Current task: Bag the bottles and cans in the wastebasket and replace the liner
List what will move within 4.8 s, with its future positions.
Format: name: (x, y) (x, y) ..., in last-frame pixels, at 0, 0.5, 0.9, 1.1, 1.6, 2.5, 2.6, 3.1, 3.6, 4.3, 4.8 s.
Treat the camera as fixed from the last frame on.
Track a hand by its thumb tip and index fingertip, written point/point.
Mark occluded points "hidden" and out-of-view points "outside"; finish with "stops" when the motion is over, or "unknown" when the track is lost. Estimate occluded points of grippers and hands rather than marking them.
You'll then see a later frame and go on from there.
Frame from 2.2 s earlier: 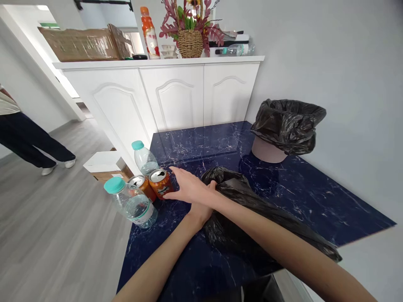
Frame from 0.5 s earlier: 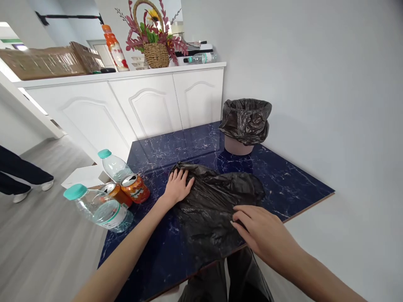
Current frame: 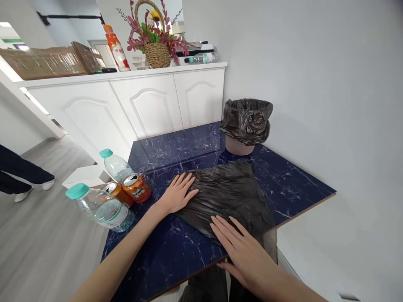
loose black trash bag: (225, 200) (219, 199) (222, 200) (236, 194) (213, 201) (216, 206) (213, 206) (214, 201) (223, 212) (218, 203) (212, 198)
left hand: (197, 191)/(197, 178) (183, 226)/(187, 199) (186, 212)/(184, 219) (183, 210)/(183, 203) (178, 215)/(173, 218) (210, 244)/(216, 215) (210, 243)/(217, 215) (200, 235)/(205, 217) (209, 215)/(218, 205) (198, 217)/(209, 205) (186, 193)/(188, 194)
right hand: (223, 258)/(207, 227) (269, 230)/(241, 224) (249, 173)/(237, 160) (196, 224)/(191, 202) (222, 190)/(222, 176) (226, 199)/(234, 176) (225, 205)/(224, 182) (216, 238)/(210, 214) (226, 199)/(227, 209) (198, 218)/(201, 196) (193, 238)/(202, 208)

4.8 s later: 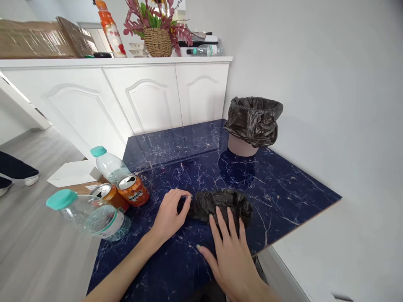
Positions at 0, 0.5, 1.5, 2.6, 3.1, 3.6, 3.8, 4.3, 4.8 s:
loose black trash bag: (222, 206) (264, 168) (280, 167) (277, 170) stops
left hand: (190, 198)/(191, 199) (191, 199)/(190, 199) (194, 203)/(194, 202) (197, 209)/(199, 208) stops
right hand: (198, 248)/(206, 214) (251, 182)/(257, 171) (258, 172)/(265, 164) (223, 202)/(221, 186) stops

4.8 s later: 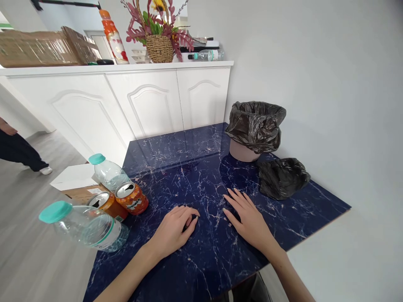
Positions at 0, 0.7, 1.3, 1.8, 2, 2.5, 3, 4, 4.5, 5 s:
mauve wastebasket: (246, 146) (246, 146) (244, 147) (237, 152) (225, 163) (218, 182) (214, 182) (217, 193) stops
black wastebasket liner: (256, 126) (256, 126) (248, 128) (244, 131) (231, 141) (217, 174) (215, 174) (217, 163) stops
clear bottle with teal cap: (89, 227) (89, 227) (89, 227) (89, 227) (89, 227) (89, 227) (89, 227) (89, 227) (128, 201) (168, 174)
left hand: (196, 219)/(200, 218) (195, 220)/(199, 219) (195, 221)/(198, 221) (194, 221)/(198, 221) (193, 218)/(196, 217) (182, 206)/(179, 193) (182, 206)/(179, 193) (54, 224)/(28, 208) unknown
right hand: (225, 211)/(223, 195) (229, 199)/(225, 185) (249, 121)/(252, 113) (243, 122)/(244, 125) (237, 136)/(236, 138) (239, 177)/(233, 179) (233, 196)/(261, 155) (239, 220)/(238, 198) (240, 217)/(240, 194) (239, 217)/(239, 193)

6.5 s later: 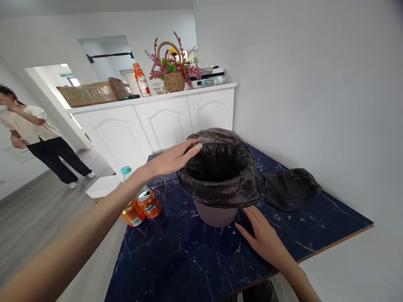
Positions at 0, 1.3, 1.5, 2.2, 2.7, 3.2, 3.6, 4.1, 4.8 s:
clear bottle with teal cap: (128, 175) (128, 175) (126, 187) (119, 159) (213, 165) (222, 173) (217, 177) stops
orange soda can: (149, 203) (149, 203) (149, 203) (149, 203) (149, 203) (149, 203) (149, 203) (149, 205) (192, 159)
left hand: (201, 150)/(204, 143) (131, 178)/(128, 170) (133, 178)/(127, 171) (119, 151)/(109, 140) (212, 158)/(210, 141) (225, 181)/(233, 167) (181, 145)/(191, 146) (153, 209)/(152, 192) (199, 167)/(198, 140)
right hand: (238, 225)/(239, 203) (231, 136)/(216, 143) (226, 143)/(220, 141) (232, 153)/(235, 157) (248, 190)/(246, 192) (249, 198)/(250, 202) stops

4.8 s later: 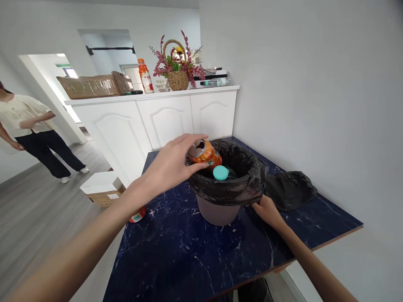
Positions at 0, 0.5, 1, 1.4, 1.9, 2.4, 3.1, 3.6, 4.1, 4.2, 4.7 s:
black wastebasket liner: (225, 180) (225, 180) (225, 180) (225, 180) (225, 180) (226, 182) (225, 192) (223, 185) (222, 167) (224, 167) hidden
orange soda can: (205, 154) (208, 169) (208, 169) (208, 169) (208, 169) (208, 169) (208, 169) (208, 169) hidden hidden hidden
orange soda can: (137, 214) (137, 214) (170, 178) (208, 137) (231, 154) (217, 171) stops
left hand: (209, 163)/(208, 137) (157, 163)/(152, 154) unknown
right hand: (250, 200)/(249, 203) (250, 199)/(250, 204) (249, 200)/(251, 206) (249, 199)/(249, 203) (247, 197)/(249, 202) (266, 160)/(248, 167) (251, 164)/(242, 162) (284, 126)/(291, 143) (314, 126)/(314, 132) (321, 128)/(321, 133) (313, 110)/(308, 146)

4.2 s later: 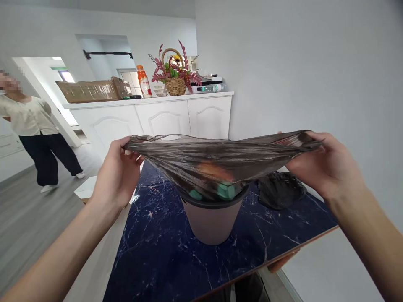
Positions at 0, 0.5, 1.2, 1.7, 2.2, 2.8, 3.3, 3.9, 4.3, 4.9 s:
black wastebasket liner: (217, 164) (215, 176) (215, 175) (213, 171) (214, 169) (209, 172) (214, 165) (215, 175) (214, 174) (209, 175)
left hand: (135, 138)/(135, 146) (147, 133)/(143, 151) (197, 170)/(199, 165) (205, 145)/(207, 135) (211, 131)/(218, 146) (220, 141)/(222, 160) (218, 169)/(193, 130) (203, 156)/(205, 164) (205, 148)/(211, 175) (194, 146)/(195, 155)
right hand: (301, 132)/(301, 137) (291, 119)/(290, 148) (223, 148)/(214, 144) (206, 136)/(207, 148) (212, 133)/(216, 145) (200, 182)/(209, 170) (204, 131)/(194, 154) (208, 160)/(211, 163) (217, 156)/(219, 154) (221, 172)/(214, 159)

